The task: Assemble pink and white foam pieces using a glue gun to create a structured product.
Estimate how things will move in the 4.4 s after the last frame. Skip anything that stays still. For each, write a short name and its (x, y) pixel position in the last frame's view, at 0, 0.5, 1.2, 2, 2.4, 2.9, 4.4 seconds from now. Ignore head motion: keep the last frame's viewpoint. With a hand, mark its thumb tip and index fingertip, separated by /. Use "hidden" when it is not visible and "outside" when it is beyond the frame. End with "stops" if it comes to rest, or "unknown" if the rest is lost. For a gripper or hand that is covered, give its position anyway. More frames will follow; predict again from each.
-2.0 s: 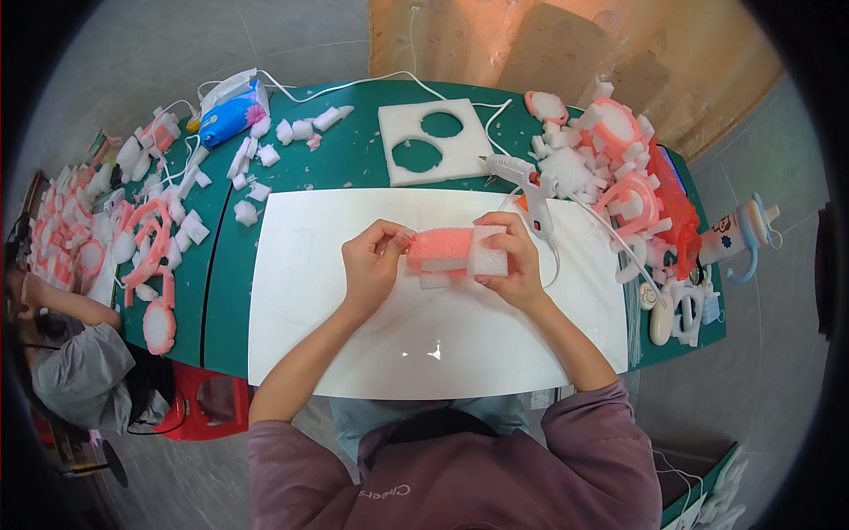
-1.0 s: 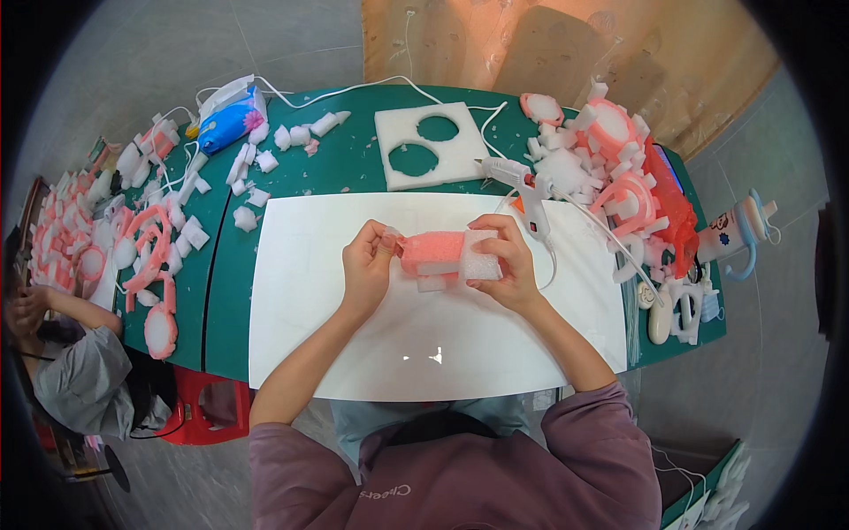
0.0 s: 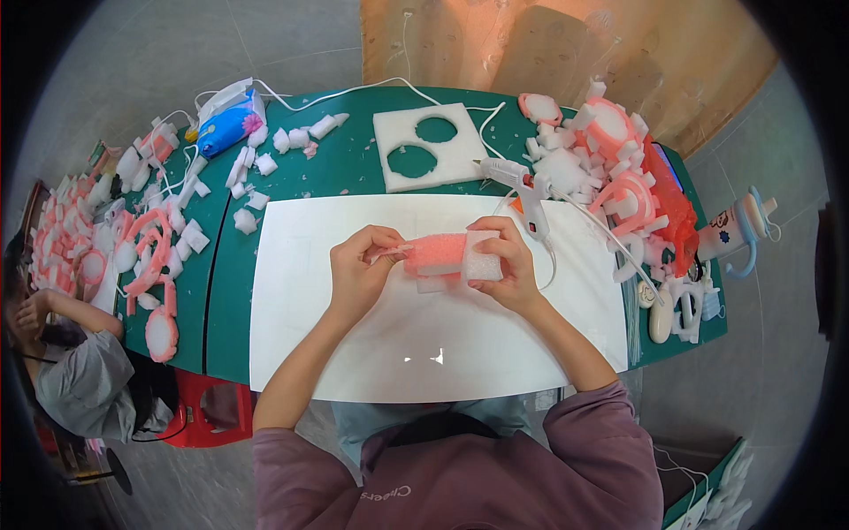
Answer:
small pink foam scrap: (394, 250) (388, 246) (393, 233) (399, 217) (349, 195) hidden (300, 182)
left hand: (402, 251)/(398, 251) (396, 241)/(388, 248) (347, 212)/(353, 218) (312, 196)/(318, 188) (367, 232)/(373, 207) (322, 208)/(309, 190) (420, 269)/(422, 236)
right hand: (460, 289)/(474, 249) (458, 290)/(471, 252) (454, 296)/(467, 258) (457, 290)/(474, 250) (457, 288)/(475, 248) (464, 277)/(481, 240) (480, 253)/(490, 216)

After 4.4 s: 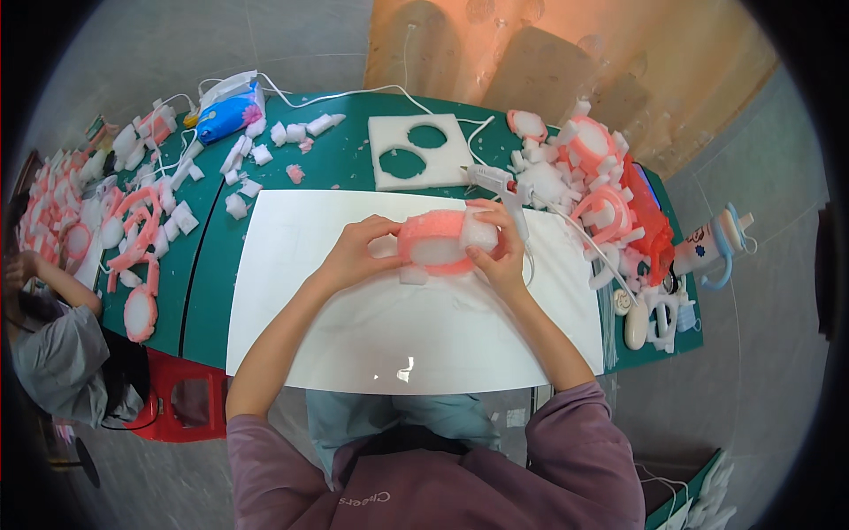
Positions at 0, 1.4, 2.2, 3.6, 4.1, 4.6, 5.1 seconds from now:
pink and white foam ring assembly: (442, 242) (369, 208) (397, 233) hidden (407, 229) (397, 217) (387, 206)
white hot glue gun: (501, 189) (501, 189) (507, 199) (490, 250) (485, 253) (481, 256) (478, 257)
left hand: (406, 264)/(410, 233) (359, 219)/(354, 191) (373, 236)/(376, 214) unknown
right hand: (465, 251)/(477, 216) (502, 238)/(501, 223) (503, 232)/(508, 218) (472, 280)/(477, 281) (469, 283)/(475, 284) (470, 283)/(464, 268) (471, 281)/(478, 272)

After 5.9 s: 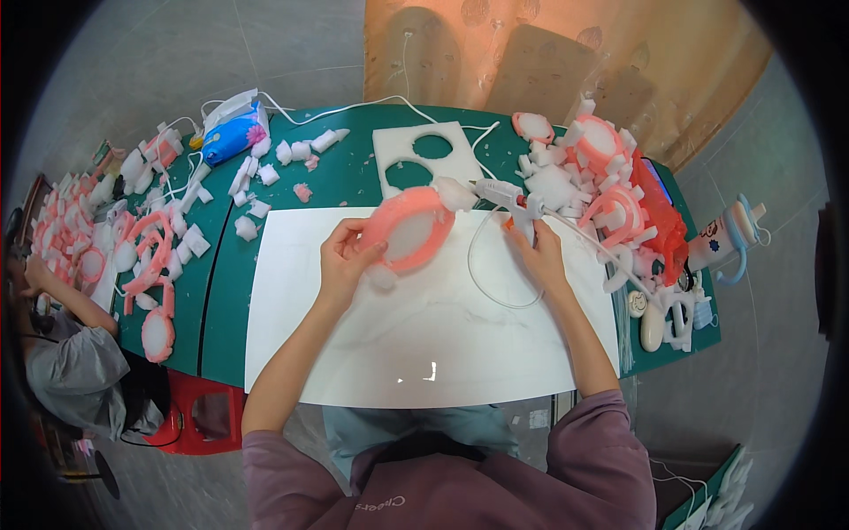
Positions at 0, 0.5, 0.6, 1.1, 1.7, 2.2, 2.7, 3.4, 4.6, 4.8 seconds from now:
pink and white foam ring assembly: (409, 231) (413, 234) (408, 229) (448, 274) (450, 261) (431, 278) (432, 279) (433, 279) (442, 270) (443, 270)
small white foam block: (245, 228) (245, 228) (245, 228) (245, 228) (235, 228) (375, 226) (300, 206) (299, 198) (401, 253) (411, 258)
left hand: (383, 245)/(375, 225) (387, 244)/(379, 225) (381, 239)/(371, 220) (414, 282)/(415, 259) (242, 228)/(235, 213) (376, 241)/(365, 220) (311, 202)/(292, 197) (282, 196)/(292, 186) (403, 282)/(398, 241) (411, 288)/(409, 249)
right hand: (515, 232)/(523, 222) (524, 239)/(542, 233) (526, 242)/(546, 237) (475, 292)/(474, 272) (475, 286)/(476, 268) (459, 302)/(460, 273) stops

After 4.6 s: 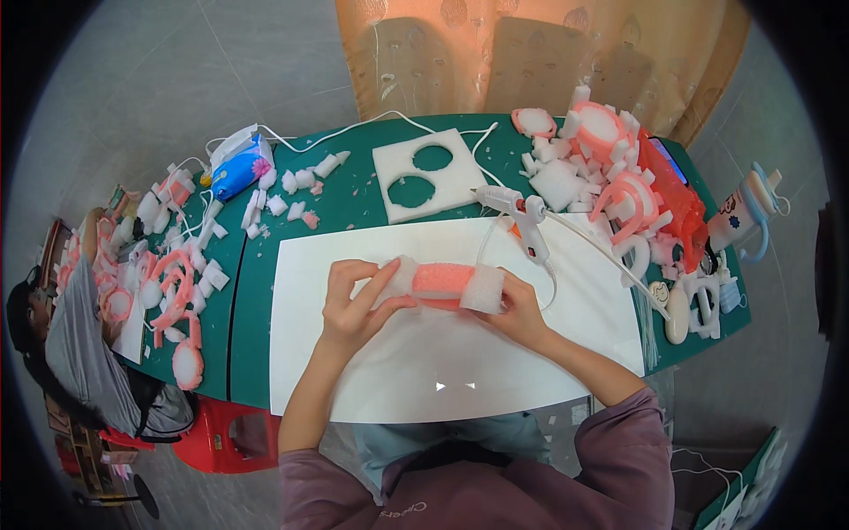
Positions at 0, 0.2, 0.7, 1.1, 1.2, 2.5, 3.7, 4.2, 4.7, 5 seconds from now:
small white foam block: (399, 276) (410, 278) (417, 281) (428, 280) (429, 281) (420, 287) (430, 288) stops
left hand: (409, 301)/(396, 263) (418, 306)/(408, 270) (421, 307)/(418, 274) (421, 303)/(431, 275) (422, 303)/(431, 276) (420, 297)/(430, 267) stops
right hand: (473, 309)/(476, 285) (473, 310)/(475, 285) (470, 314)/(470, 286) (467, 315)/(472, 292) (467, 316)/(472, 293) (541, 377)/(542, 366) (465, 498)/(460, 477) (464, 513)/(454, 510) (463, 496)/(466, 489) (469, 500)/(473, 496)

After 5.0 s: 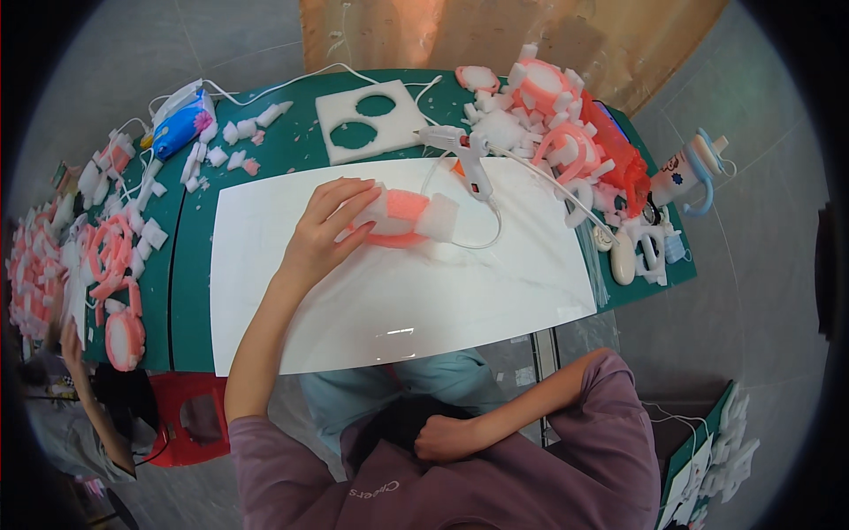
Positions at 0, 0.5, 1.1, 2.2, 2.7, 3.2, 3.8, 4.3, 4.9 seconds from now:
pink and white foam ring assembly: (398, 216) (399, 216) hidden (400, 220) (403, 216) (403, 220) (403, 218) (407, 225) (406, 235)
small white foam block: (374, 203) (376, 203) hidden (376, 214) (379, 211) (380, 217) (378, 216) (381, 221) (381, 229)
right hand: (433, 455)/(436, 450) (443, 463)/(438, 457) (438, 473)/(433, 468) (458, 449)/(455, 437) (442, 455)/(438, 444) (445, 454)/(440, 444) (453, 285)/(473, 241) (437, 261)/(428, 215) (435, 263)/(419, 229)

